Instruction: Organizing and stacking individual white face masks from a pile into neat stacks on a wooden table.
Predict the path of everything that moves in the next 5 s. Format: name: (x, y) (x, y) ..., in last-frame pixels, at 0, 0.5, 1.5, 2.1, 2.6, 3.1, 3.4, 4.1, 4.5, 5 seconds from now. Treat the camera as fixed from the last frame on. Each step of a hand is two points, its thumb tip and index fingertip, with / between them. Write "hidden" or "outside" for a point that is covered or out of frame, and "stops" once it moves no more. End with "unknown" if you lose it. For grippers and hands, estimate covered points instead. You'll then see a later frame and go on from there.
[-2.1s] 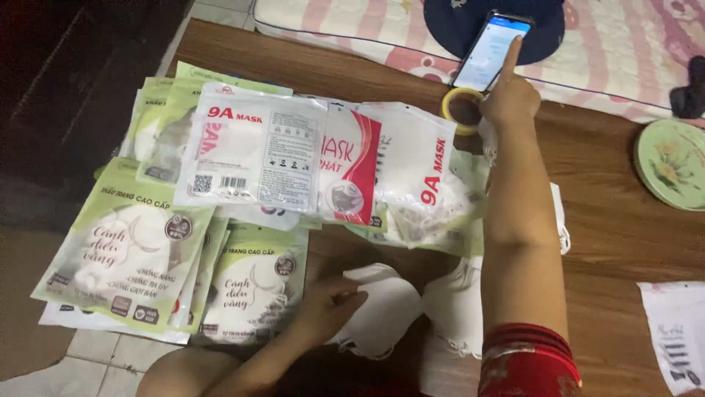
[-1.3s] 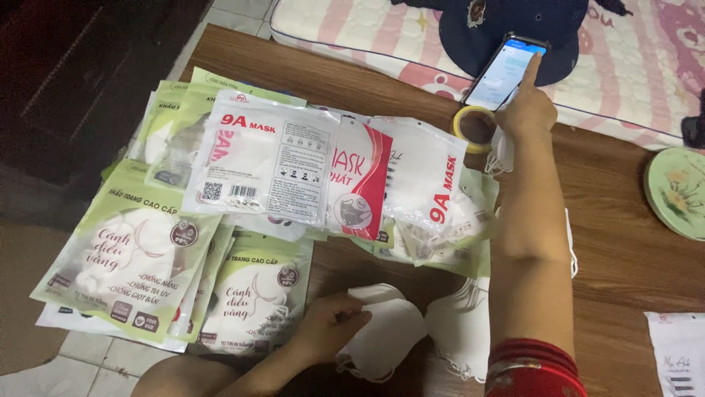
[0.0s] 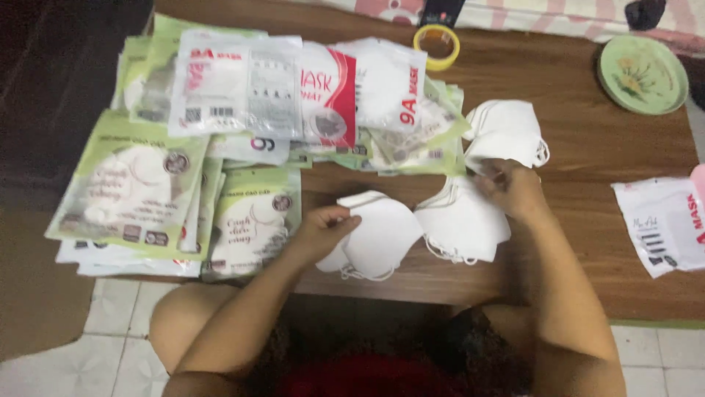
stack of white face masks: (374, 235) (375, 230) (367, 223) (371, 227) (371, 227) (381, 236) (373, 237) (372, 237) (368, 230) (374, 248)
white face mask: (467, 221) (462, 223) (458, 220) (400, 257) (396, 256) (393, 257) (374, 241) (374, 240) (367, 230) hidden
white face mask: hidden hidden hidden (447, 217) (447, 217) (447, 217) (447, 217) (440, 224) (405, 236) (347, 262)
left hand: (354, 222)/(355, 224) (353, 215)/(354, 217) (351, 210)/(353, 211) (372, 232)/(378, 232) (374, 233)/(380, 232) (378, 237)/(383, 239) (365, 222)/(366, 224) (362, 215)/(364, 217) (358, 212)/(362, 206) (376, 231)/(382, 229)
right hand: (481, 184)/(485, 167) (453, 220)/(461, 185) (472, 211)/(473, 203) (410, 236)/(406, 229) (402, 236)/(402, 223) (402, 235)/(402, 224) (470, 196)/(475, 179) (471, 209)/(474, 185) (481, 200)/(481, 194) (411, 237)/(410, 227)

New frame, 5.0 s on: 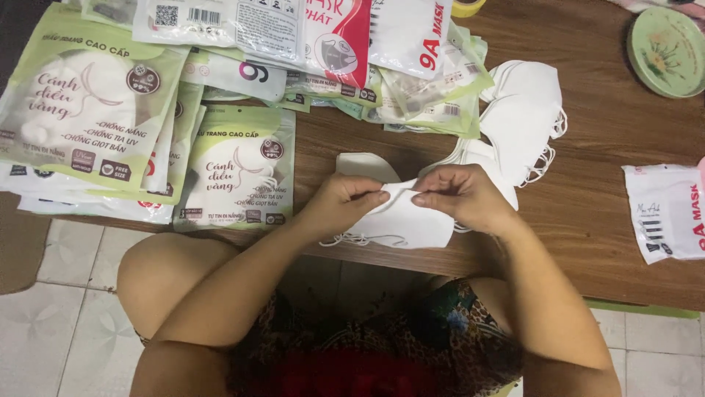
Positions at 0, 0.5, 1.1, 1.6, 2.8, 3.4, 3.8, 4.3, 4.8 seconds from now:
stack of white face masks: (377, 214) (388, 222) (382, 197) (381, 199) (382, 216) (391, 223) (385, 200) stops
white face mask: (405, 218) (400, 225) (388, 196) (388, 200) hidden hidden hidden hidden hidden
white face mask: (490, 174) (490, 174) (490, 174) (478, 192) (391, 220) (387, 222) (380, 196) (386, 201) (374, 202)
left hand: (382, 196)/(388, 194) (388, 209)/(390, 201) (368, 174)/(373, 173) (368, 176)/(373, 178) (384, 202)/(389, 197) (390, 206)/(393, 199) (371, 180)/(376, 171) (368, 176)/(371, 171) (365, 175)/(370, 173)
right hand: (418, 206)/(419, 196) (411, 209)/(412, 196) (483, 184)/(489, 159) (480, 182)/(490, 157) (415, 215)/(417, 202) (408, 207)/(412, 198) (480, 166)/(479, 155) (482, 179)/(487, 162) (483, 177)/(489, 165)

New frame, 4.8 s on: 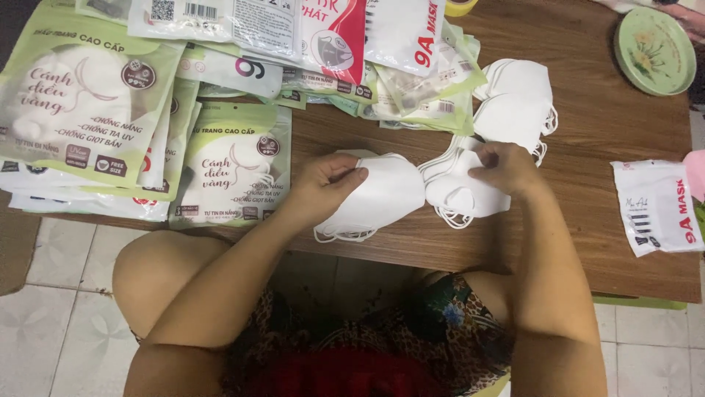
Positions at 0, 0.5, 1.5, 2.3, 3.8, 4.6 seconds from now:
white face mask: (469, 184) (429, 221) (383, 195) (380, 190) hidden hidden
white face mask: hidden (455, 178) (455, 178) (468, 188) (379, 191) (380, 189)
right hand: (473, 176)/(479, 164) (453, 208)/(448, 199) (438, 171)/(438, 163) (481, 180)/(486, 170) (473, 165)/(474, 150) (491, 156)/(495, 151)

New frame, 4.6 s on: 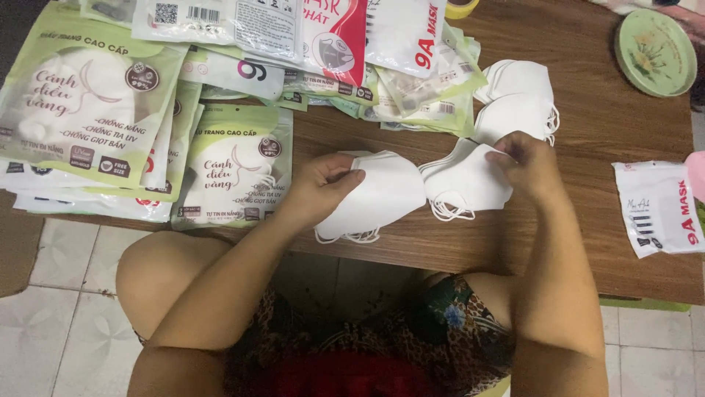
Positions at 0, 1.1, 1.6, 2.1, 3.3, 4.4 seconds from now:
stack of white face masks: (374, 195) (381, 220) (376, 200) (376, 205) (371, 200) (378, 216)
white face mask: (471, 182) (389, 222) (379, 200) (379, 204) (373, 200) hidden
white face mask: hidden (471, 176) (471, 176) (464, 178) (445, 237) (380, 214)
left hand: (357, 175)/(360, 172) (375, 201)/(381, 196) (362, 181)/(364, 178) (364, 180)/(366, 177) (362, 178)/(365, 174) (372, 188)/(374, 185)
right hand: (491, 159)/(496, 154) (400, 200)/(403, 189) (484, 161)/(480, 153) (476, 175)/(492, 153) (464, 207)/(461, 191) (410, 179)/(415, 174)

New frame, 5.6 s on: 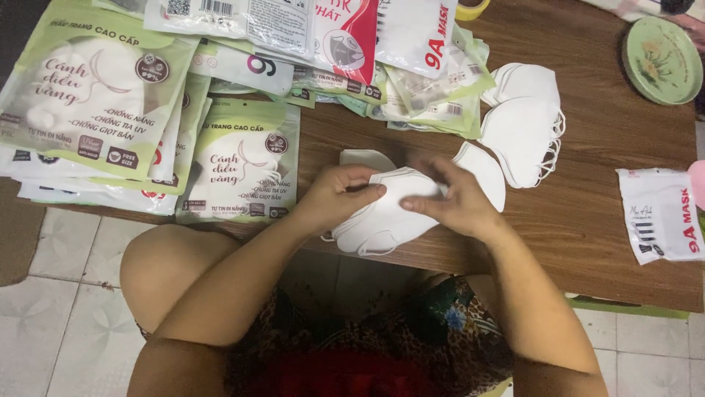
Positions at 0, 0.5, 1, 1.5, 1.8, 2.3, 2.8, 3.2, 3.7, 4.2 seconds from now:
stack of white face masks: (384, 213) (382, 199) (381, 199) (375, 196) (373, 196) (376, 201) (384, 209) (381, 209) (377, 202) (377, 197)
white face mask: (389, 210) (385, 197) (385, 197) (378, 193) (376, 194) hidden hidden hidden hidden hidden
white face mask: (480, 172) (480, 172) (473, 181) (485, 181) (473, 204) (405, 210) (386, 204) (381, 205) (381, 196) (388, 193)
left hand: (381, 190)/(384, 179) (371, 190)/(372, 139) (365, 189)/(381, 177) (367, 184)/(376, 173) (373, 181)/(378, 171) (379, 183)/(386, 179) (379, 186)/(385, 187) (380, 185)/(385, 189) (368, 175)/(375, 155) (366, 179)/(380, 169)
right hand: (400, 209)/(413, 164) (473, 162)/(473, 150) (469, 178)/(493, 150) (512, 168)/(512, 155) (472, 197)/(469, 177) (425, 189)/(425, 173) (411, 181)/(413, 168) (405, 179)/(406, 170) (484, 169)/(487, 155) (474, 180)/(488, 162)

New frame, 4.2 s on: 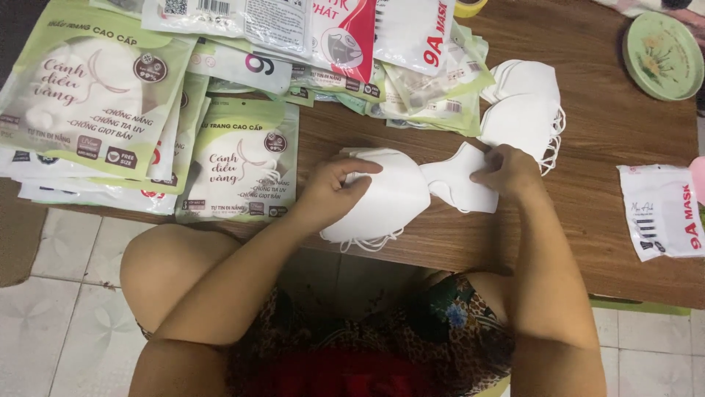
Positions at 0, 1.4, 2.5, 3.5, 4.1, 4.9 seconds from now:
stack of white face masks: (377, 198) (367, 198) (346, 218) (343, 212) (344, 198) (425, 192)
white face mask: (463, 180) (496, 200) (448, 267) (400, 195) (358, 112) (360, 146)
left hand: (365, 181)/(379, 170) (354, 179)/(371, 166) (375, 151)/(375, 158) (368, 139)/(382, 145) (328, 91)/(344, 83) (346, 114)/(361, 116)
right hand: (475, 180)/(490, 162) (471, 180)/(487, 164) (419, 170)/(424, 157) (410, 145)/(409, 147) (347, 207)/(336, 193) (440, 185)/(432, 176)

